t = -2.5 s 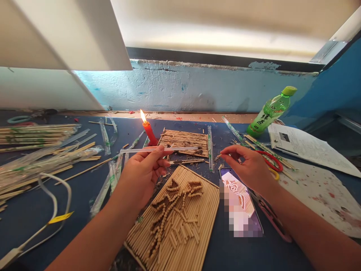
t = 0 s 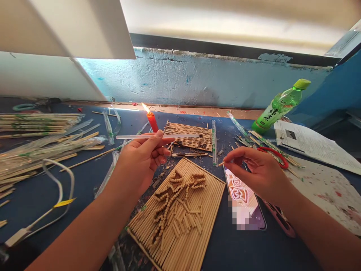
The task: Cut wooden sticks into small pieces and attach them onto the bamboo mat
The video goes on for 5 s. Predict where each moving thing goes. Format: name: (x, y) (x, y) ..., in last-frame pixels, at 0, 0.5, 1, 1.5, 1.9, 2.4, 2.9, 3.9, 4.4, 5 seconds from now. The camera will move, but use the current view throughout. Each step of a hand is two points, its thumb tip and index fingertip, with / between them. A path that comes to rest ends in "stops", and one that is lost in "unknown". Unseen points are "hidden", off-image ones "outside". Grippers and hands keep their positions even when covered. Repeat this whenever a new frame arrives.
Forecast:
small cut wooden stick piece: (222, 164) (217, 173) (224, 164) (210, 185) (205, 187) (203, 187) (201, 187) stops
right hand: (225, 164)/(225, 163) (224, 173)/(221, 173) (228, 166)/(228, 163) (217, 185)/(215, 179) (213, 191)/(208, 186) (211, 189)/(208, 189) (211, 190)/(207, 190) (209, 191)/(207, 194) stops

